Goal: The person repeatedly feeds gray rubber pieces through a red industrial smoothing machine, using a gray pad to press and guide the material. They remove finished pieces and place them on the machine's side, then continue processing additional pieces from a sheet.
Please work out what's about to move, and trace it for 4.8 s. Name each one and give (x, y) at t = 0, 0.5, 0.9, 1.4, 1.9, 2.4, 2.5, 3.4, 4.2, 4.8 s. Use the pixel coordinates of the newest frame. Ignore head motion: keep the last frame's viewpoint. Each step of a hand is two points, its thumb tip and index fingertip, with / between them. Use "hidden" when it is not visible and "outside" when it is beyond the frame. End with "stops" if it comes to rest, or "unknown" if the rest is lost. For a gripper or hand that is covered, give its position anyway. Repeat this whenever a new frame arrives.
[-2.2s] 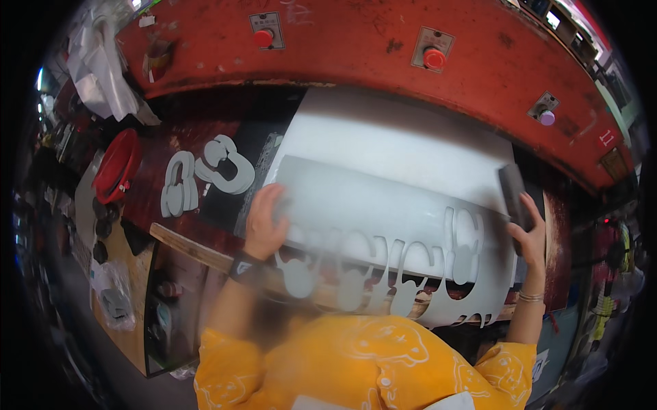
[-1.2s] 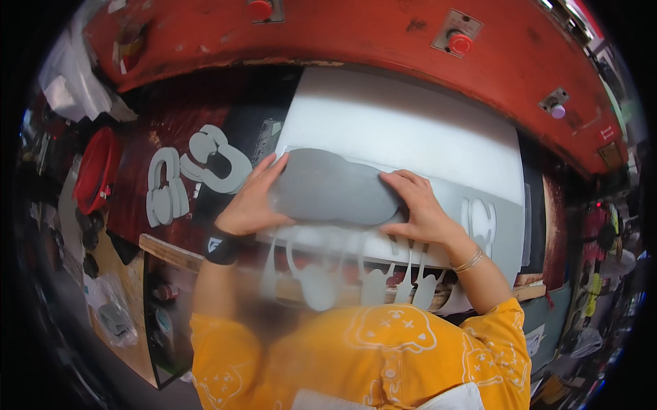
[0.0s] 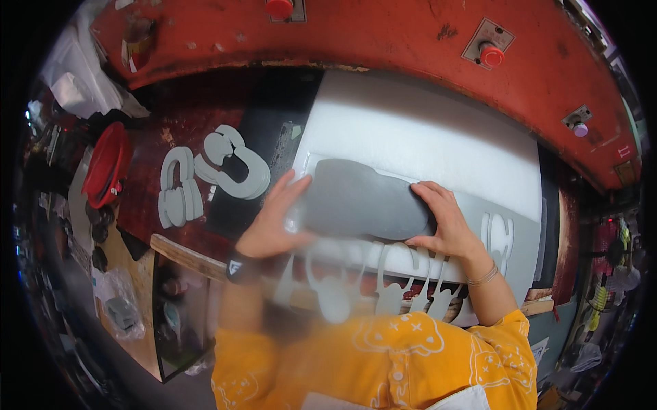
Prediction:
dark gray sole-shaped cutting die (pad): (366, 202) (349, 213) (349, 213) (349, 213) (349, 213) (349, 213) (349, 213) (439, 252) (468, 266) (463, 293)
gray U-shaped rubber cutout: hidden hidden hidden hidden hidden hidden hidden (350, 370) (350, 370) (375, 348)
dark red sliding press table with wooden rail: (359, 292) (359, 292) (388, 294) (391, 264) (381, 247) (375, 260) (369, 267) (335, 302) stops
left hand: (317, 244)/(306, 178) (318, 245)/(293, 184) (348, 297)/(341, 296) (370, 290)/(363, 288) (370, 285)/(361, 279) (363, 307)/(357, 309) (357, 322)/(353, 323) (353, 364)/(359, 359) (401, 335)/(388, 320) (386, 318)/(392, 289)
right hand: (410, 241)/(415, 187) (427, 243)/(427, 192) (541, 214)/(563, 196) (583, 240)/(602, 243) (519, 284)/(518, 285) (525, 292)/(526, 291) (503, 292)/(507, 279) (439, 304)/(449, 277) (411, 296)/(417, 275) (418, 306)/(417, 290)

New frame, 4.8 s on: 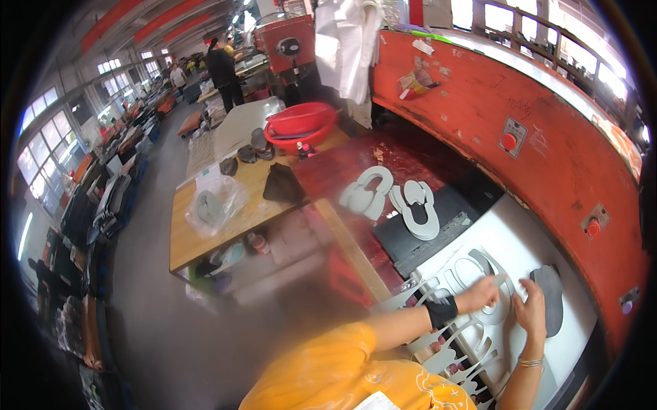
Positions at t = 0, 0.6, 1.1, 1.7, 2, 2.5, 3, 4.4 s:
gray rubber sheet with cut-out holes: (474, 330) (474, 330) (474, 330) (480, 350) (493, 408) hidden outside outside
gray U-shaped rubber cutout: (491, 292) (409, 160) (422, 208) stops
left hand: (498, 289)/(507, 277) (409, 134)/(428, 141) (420, 248)/(427, 224) (456, 259)/(465, 245) (484, 232)/(485, 222) unknown
right hand: (517, 296)/(522, 283) (463, 320)/(470, 295) (491, 342)/(498, 321) outside outside unknown

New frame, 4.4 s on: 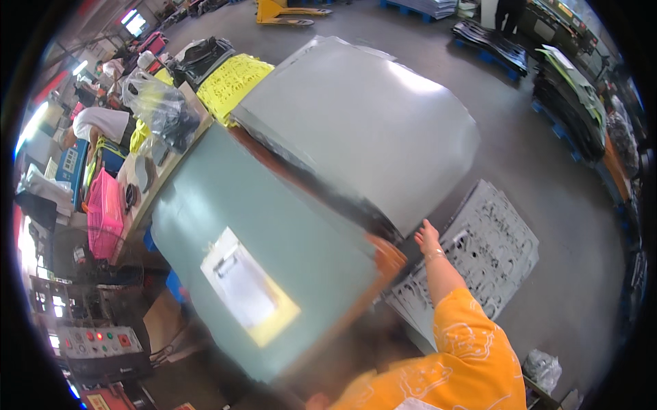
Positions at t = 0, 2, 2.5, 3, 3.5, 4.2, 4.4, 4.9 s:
uncut gray rubber sheet: (359, 128) outside outside outside outside outside outside hidden
left hand: (322, 393)/(327, 393) outside outside unknown

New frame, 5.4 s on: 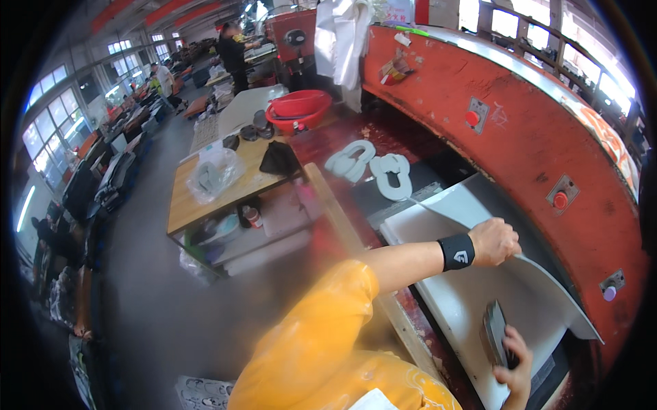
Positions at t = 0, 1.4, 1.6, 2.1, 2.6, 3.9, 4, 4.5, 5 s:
dark gray sole-shaped cutting die (pad): (498, 336) (529, 398) (529, 398) (529, 398) (529, 398) (529, 398) (529, 398) (530, 357) (522, 302)
uncut gray rubber sheet: (503, 231) (477, 285) (478, 290) (487, 300) (491, 298) (474, 286) (476, 288) (481, 273) (492, 259)
left hand: (506, 258)/(509, 256) (397, 224)/(403, 207) (394, 219)/(403, 203) (388, 215)/(396, 202) (387, 212)/(396, 200) (418, 215)/(411, 208) (417, 216)/(414, 205) (424, 221)/(425, 209) (435, 242)/(440, 229)
right hand: (493, 378)/(505, 341) (516, 384)/(529, 388) (512, 388)/(521, 397) (512, 391)/(518, 397) (506, 392)/(514, 397) (514, 398)/(508, 408) (513, 404)/outside (517, 404)/(538, 396) (516, 327)/(533, 319)

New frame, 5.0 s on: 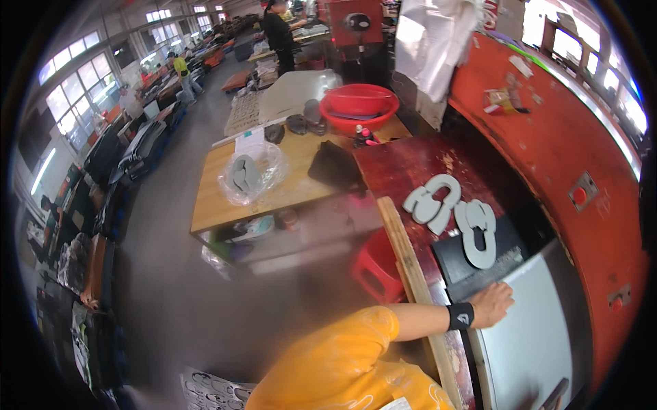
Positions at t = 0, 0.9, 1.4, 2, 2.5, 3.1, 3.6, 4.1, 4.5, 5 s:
dark gray sole-shaped cutting die (pad): (555, 395) (531, 327) (525, 338) (527, 305) (520, 306) (534, 294) (534, 294) hidden hidden hidden
dark red sliding press table with wooden rail: (447, 343) (447, 343) (447, 343) (447, 343) (447, 343) (462, 349) (495, 333) (516, 317) (524, 316) (524, 318)
left hand: (502, 314)/(509, 301) (484, 325)/(496, 313) (484, 320)/(493, 311) (483, 306)/(496, 291) (482, 308)/(496, 293) (476, 327)/(483, 324) (509, 309)/(510, 306) (528, 290)/(527, 287) (534, 286)/(531, 282) (534, 285)/(531, 282)
right hand: (541, 409)/(554, 400) (521, 329)/(547, 313) (519, 340)/(548, 312) (517, 300)/(542, 281) (513, 299)/(540, 281) (508, 342)/(533, 331) (537, 300)/(557, 298) (571, 313)/(577, 309) unknown

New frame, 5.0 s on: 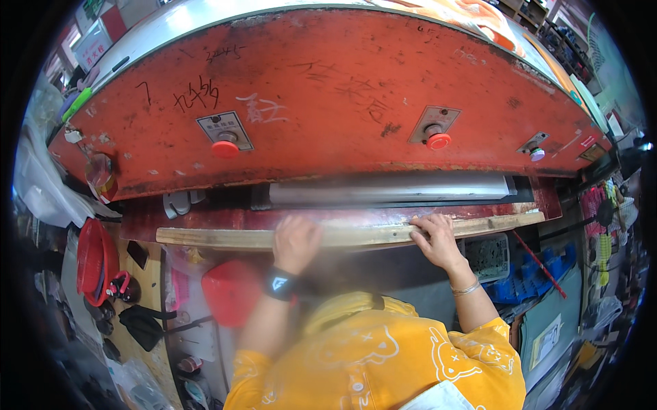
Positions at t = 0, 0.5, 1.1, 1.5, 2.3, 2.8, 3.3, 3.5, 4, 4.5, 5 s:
dark gray sole-shaped cutting die (pad): hidden hidden (329, 224) (386, 241) (380, 196) hidden hidden hidden (372, 212) (429, 234) (426, 201)
dark red sliding press table with wooden rail: (359, 223) (358, 231) (364, 306) (365, 327) (368, 268) (367, 219) (370, 216) (371, 221) (372, 294) (373, 322) (375, 292)
left hand: (319, 226)/(314, 230) (319, 236)/(311, 241) (327, 316)/(322, 315) (330, 341)/(327, 339) (316, 263)/(311, 264) (308, 215)/(298, 220) (305, 211)/(294, 220) (305, 220)/(296, 227) (313, 298)/(303, 307) (320, 335)/(309, 342) (311, 293)/(303, 302)
right hand: (415, 235)/(415, 223) (411, 246)/(413, 234) (336, 273)/(333, 236) (380, 286)/(382, 257) (512, 147)/(541, 145) (479, 182)/(491, 168) (424, 231)/(426, 216) (426, 237)/(428, 225) (362, 241)/(369, 201) (426, 274)/(430, 246) (425, 223)/(439, 192)

